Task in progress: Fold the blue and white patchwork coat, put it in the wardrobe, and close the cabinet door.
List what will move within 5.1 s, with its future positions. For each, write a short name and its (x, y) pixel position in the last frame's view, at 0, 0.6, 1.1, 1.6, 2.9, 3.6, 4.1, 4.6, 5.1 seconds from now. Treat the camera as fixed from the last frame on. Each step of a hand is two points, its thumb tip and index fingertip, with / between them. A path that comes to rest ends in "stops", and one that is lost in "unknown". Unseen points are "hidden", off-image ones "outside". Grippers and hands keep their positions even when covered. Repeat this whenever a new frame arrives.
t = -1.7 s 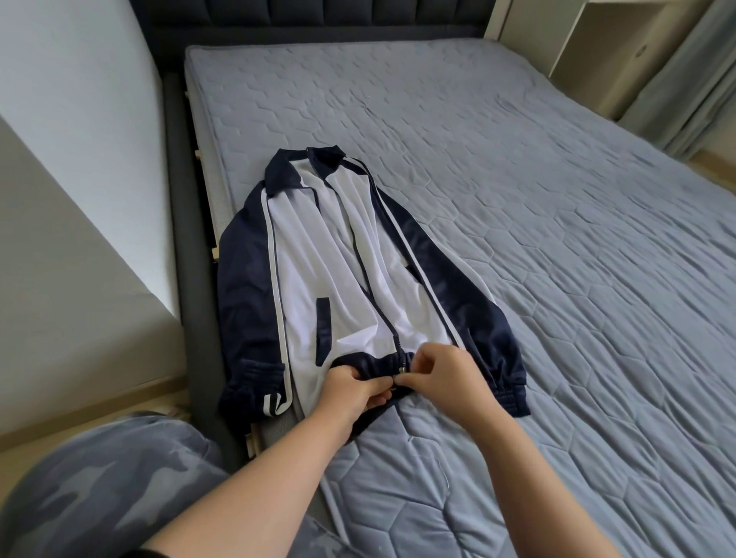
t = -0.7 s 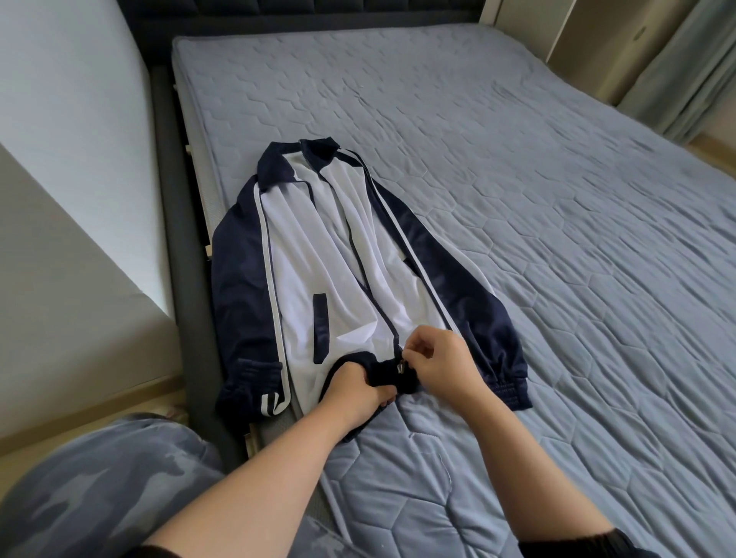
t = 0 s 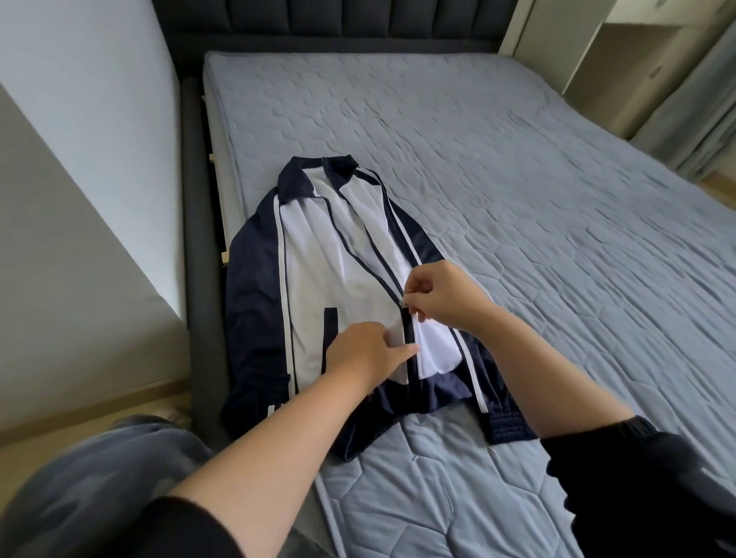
navy and white zip-up jacket: (370, 297) (381, 295) (359, 315) (354, 290) (340, 307) (359, 343) (358, 341) (364, 347) (352, 331)
left hand: (415, 339)/(389, 354) (402, 282)/(380, 310) (352, 330)/(340, 333) (350, 229)/(335, 242) (339, 209)/(328, 154) (316, 255)/(327, 272) (325, 206)/(296, 207) (295, 196)/(298, 181) (219, 196)/(240, 212)
right hand: (414, 298)/(410, 304) (384, 235)/(377, 243) (384, 170)/(373, 173) (363, 151)/(359, 156) (342, 163)/(348, 163) (365, 268)/(368, 264) (357, 229)/(341, 216) (370, 227)/(372, 206) (443, 180)/(427, 191)

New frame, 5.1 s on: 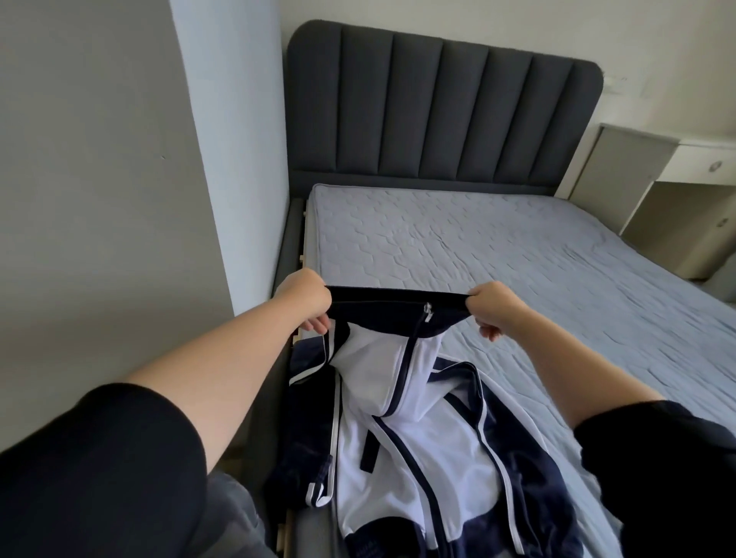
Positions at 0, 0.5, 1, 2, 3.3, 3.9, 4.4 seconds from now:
navy and white zip-up jacket: (397, 423) (390, 381) (419, 388) (427, 396) (443, 415) (427, 402) (415, 386)
left hand: (315, 299)/(326, 312) (349, 251)/(362, 251) (392, 367)/(393, 337) (427, 447)/(436, 420) (423, 493)/(445, 496) (303, 484)/(301, 440) (205, 435)/(209, 419)
right hand: (486, 308)/(473, 315) (449, 259)/(439, 264) (463, 362)/(490, 348) (527, 454)/(536, 474) (535, 492)/(539, 459) (357, 474)/(389, 425) (358, 454)/(392, 410)

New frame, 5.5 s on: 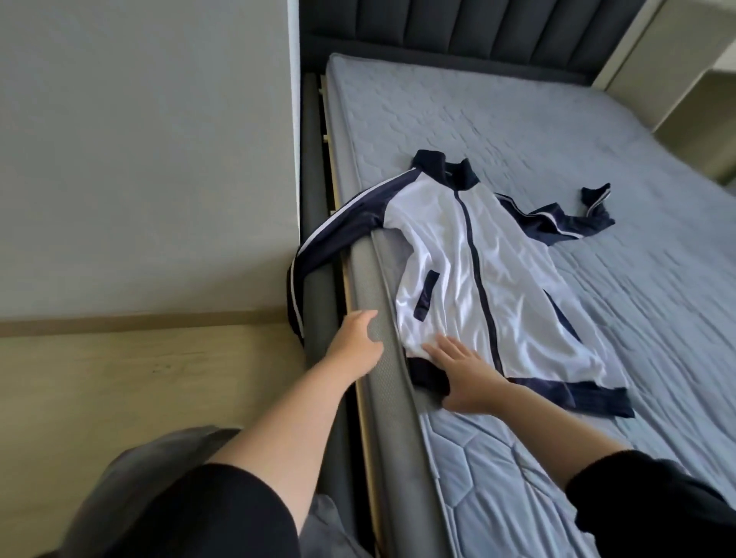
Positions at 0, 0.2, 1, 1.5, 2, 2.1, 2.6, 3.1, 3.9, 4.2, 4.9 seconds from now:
navy and white zip-up jacket: (477, 276) (479, 274) (480, 285) (494, 293) (495, 306) (497, 309) (494, 309) (497, 303) (497, 303) (501, 296) (491, 286)
left hand: (376, 342)/(375, 308) (412, 365)/(415, 351) (442, 413)/(445, 429) (450, 434)/(452, 441) (418, 398)/(422, 405) (414, 398)/(419, 410) (423, 400)/(419, 408) (457, 442)/(458, 392) (346, 289)/(344, 283) (312, 254)/(323, 258) (259, 232)/(261, 237)
right hand: (441, 397)/(424, 342) (458, 385)/(444, 355) (479, 420)/(480, 360) (552, 393)/(544, 398) (534, 395)/(529, 374) (563, 396)/(570, 384) (655, 426)/(663, 433) (565, 408)/(573, 388) (386, 292)/(405, 276) (384, 296)/(405, 277) (382, 298)/(403, 279)

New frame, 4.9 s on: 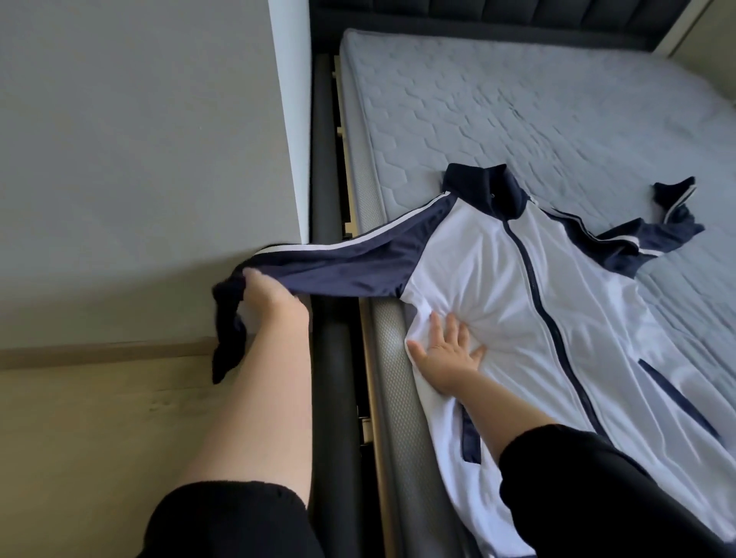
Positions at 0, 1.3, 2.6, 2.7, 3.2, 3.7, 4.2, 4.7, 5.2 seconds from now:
navy and white zip-up jacket: (550, 328) (545, 345) (555, 360) (556, 367) (560, 372) (558, 360) stops
left hand: (252, 268)/(256, 270) (435, 309)/(442, 310) (506, 362)/(502, 361) (508, 365)/(507, 363) (508, 386)/(490, 354) (465, 352)/(463, 319) (427, 326)/(426, 295) (499, 316)/(489, 283) (543, 319)/(533, 285)
right hand: (408, 339)/(433, 312) (593, 402)/(584, 390) outside/(734, 492) (706, 534)/(700, 504) (705, 493)/outside (592, 378)/(631, 360) (537, 335)/(556, 318) (618, 367)/(641, 350) (621, 342)/(621, 355)

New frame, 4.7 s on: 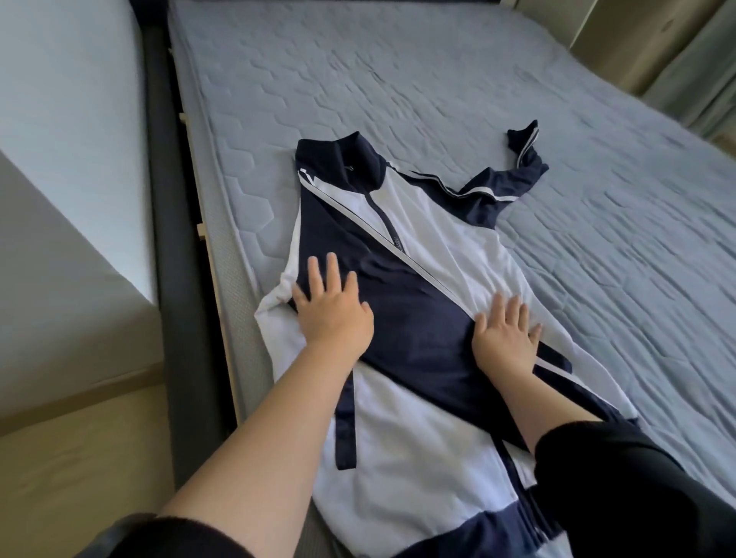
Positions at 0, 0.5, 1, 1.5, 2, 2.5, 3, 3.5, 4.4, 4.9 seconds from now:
navy and white zip-up jacket: (437, 328) (437, 328) (417, 319) (424, 297) (419, 320) (433, 316) (431, 345) (430, 353) stops
left hand: (362, 296)/(349, 263) (414, 286)/(400, 253) (412, 286)/(400, 253) (409, 289)/(400, 256) (394, 310)/(388, 277) (393, 317)/(393, 290) (376, 333)/(389, 334) (397, 335)/(405, 337) (408, 396)/(399, 386) (407, 390)/(400, 399)
right hand: (485, 316)/(503, 294) (486, 291)/(490, 302) (490, 186)/(480, 187) (443, 222)/(429, 223) (440, 250)/(431, 215) (513, 179)/(511, 178) (491, 347)/(465, 319) (453, 343)/(447, 389) (444, 376)/(434, 379) (450, 391)/(428, 401)

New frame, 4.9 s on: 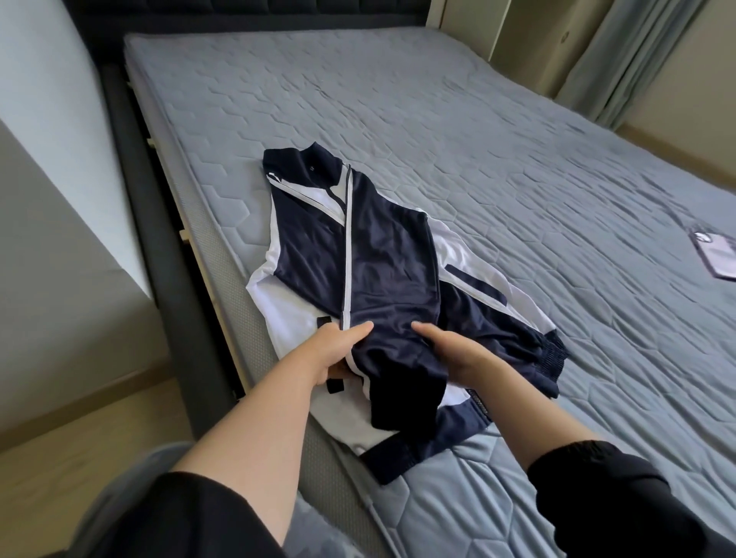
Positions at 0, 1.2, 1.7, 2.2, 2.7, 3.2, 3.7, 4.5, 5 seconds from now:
left hand: (375, 325)/(372, 337) (354, 326)/(361, 324) (317, 271)/(326, 253) (341, 254)/(329, 244) (343, 267)/(329, 250) (384, 316)/(383, 274) (375, 350)/(366, 312) (289, 240)/(283, 219) (286, 241)/(264, 224)
right hand: (409, 324)/(394, 337) (441, 290)/(433, 295) (430, 246)/(431, 249) (429, 187)/(418, 198) (401, 242)/(410, 223) (423, 296)/(432, 274) (418, 328)/(428, 305) (323, 224)/(330, 199) (292, 176)/(295, 149)

